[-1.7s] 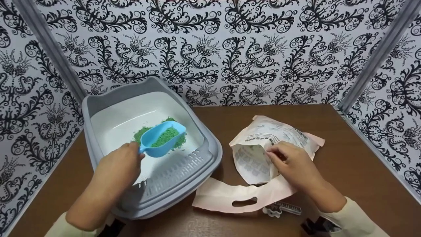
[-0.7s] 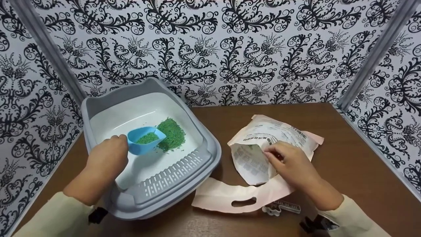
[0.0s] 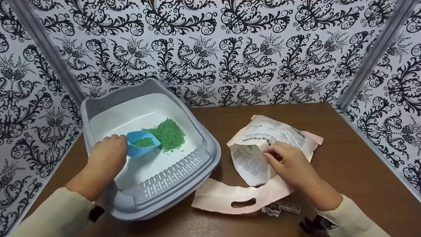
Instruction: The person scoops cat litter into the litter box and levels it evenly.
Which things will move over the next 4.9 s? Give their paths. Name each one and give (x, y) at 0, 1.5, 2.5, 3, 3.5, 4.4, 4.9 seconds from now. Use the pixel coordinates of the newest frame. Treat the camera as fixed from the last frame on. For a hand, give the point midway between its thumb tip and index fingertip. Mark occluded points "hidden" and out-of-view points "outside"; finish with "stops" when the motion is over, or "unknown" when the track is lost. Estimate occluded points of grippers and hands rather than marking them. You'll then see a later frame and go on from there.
blue plastic scoop: (141, 143) (139, 139) (137, 132) (139, 130) (144, 122) (164, 131) (162, 131)
left hand: (121, 149) (121, 143) (123, 143) (122, 141) (121, 131) (150, 139) (149, 137)

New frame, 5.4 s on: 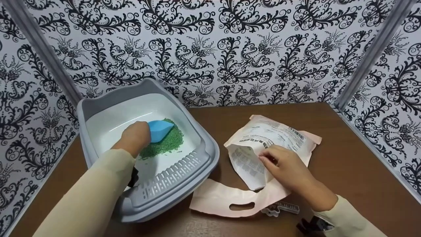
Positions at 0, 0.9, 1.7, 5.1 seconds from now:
blue plastic scoop: (158, 130) (163, 135) (164, 136) (146, 134)
left hand: (146, 139) (148, 142) (148, 142) (134, 144)

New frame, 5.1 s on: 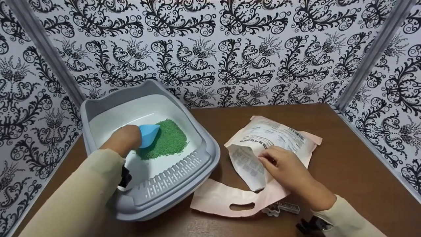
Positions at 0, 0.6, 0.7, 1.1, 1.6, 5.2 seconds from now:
blue plastic scoop: (147, 134) (151, 131) (151, 131) (156, 127) (156, 125) hidden
left hand: (136, 144) (141, 140) (141, 138) (146, 134) (148, 132) unknown

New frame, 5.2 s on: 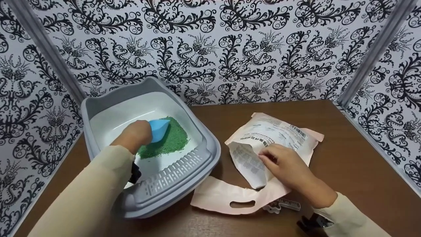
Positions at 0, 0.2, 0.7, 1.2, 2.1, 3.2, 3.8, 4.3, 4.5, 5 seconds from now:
blue plastic scoop: hidden (155, 132) (154, 130) (155, 120) (197, 145) (223, 174) (225, 182) (218, 189) stops
right hand: (261, 160) (261, 159) (261, 160) (261, 160) (261, 160) (260, 160) (261, 161) (251, 178) (246, 195) (254, 211)

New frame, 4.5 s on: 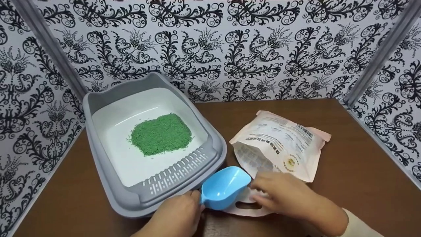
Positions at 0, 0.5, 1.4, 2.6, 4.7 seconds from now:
blue plastic scoop: (224, 188) (223, 188) hidden (230, 213) (230, 213)
pink cat litter bag: (277, 151) (277, 151) (278, 148) (279, 149) (288, 137)
right hand: (253, 195) (260, 212) (267, 182) (290, 189) (330, 152)

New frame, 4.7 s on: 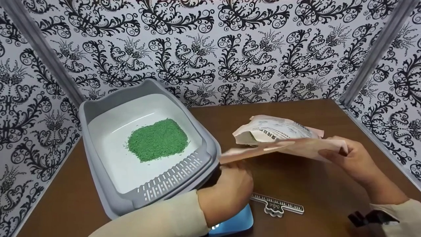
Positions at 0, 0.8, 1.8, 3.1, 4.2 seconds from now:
pink cat litter bag: (282, 139) (285, 137) (301, 133) (296, 140) (299, 139)
left hand: (245, 178) (240, 141) (248, 139) (260, 145) (263, 151)
right hand: (324, 153) (327, 155) (342, 137) (331, 143) (337, 139)

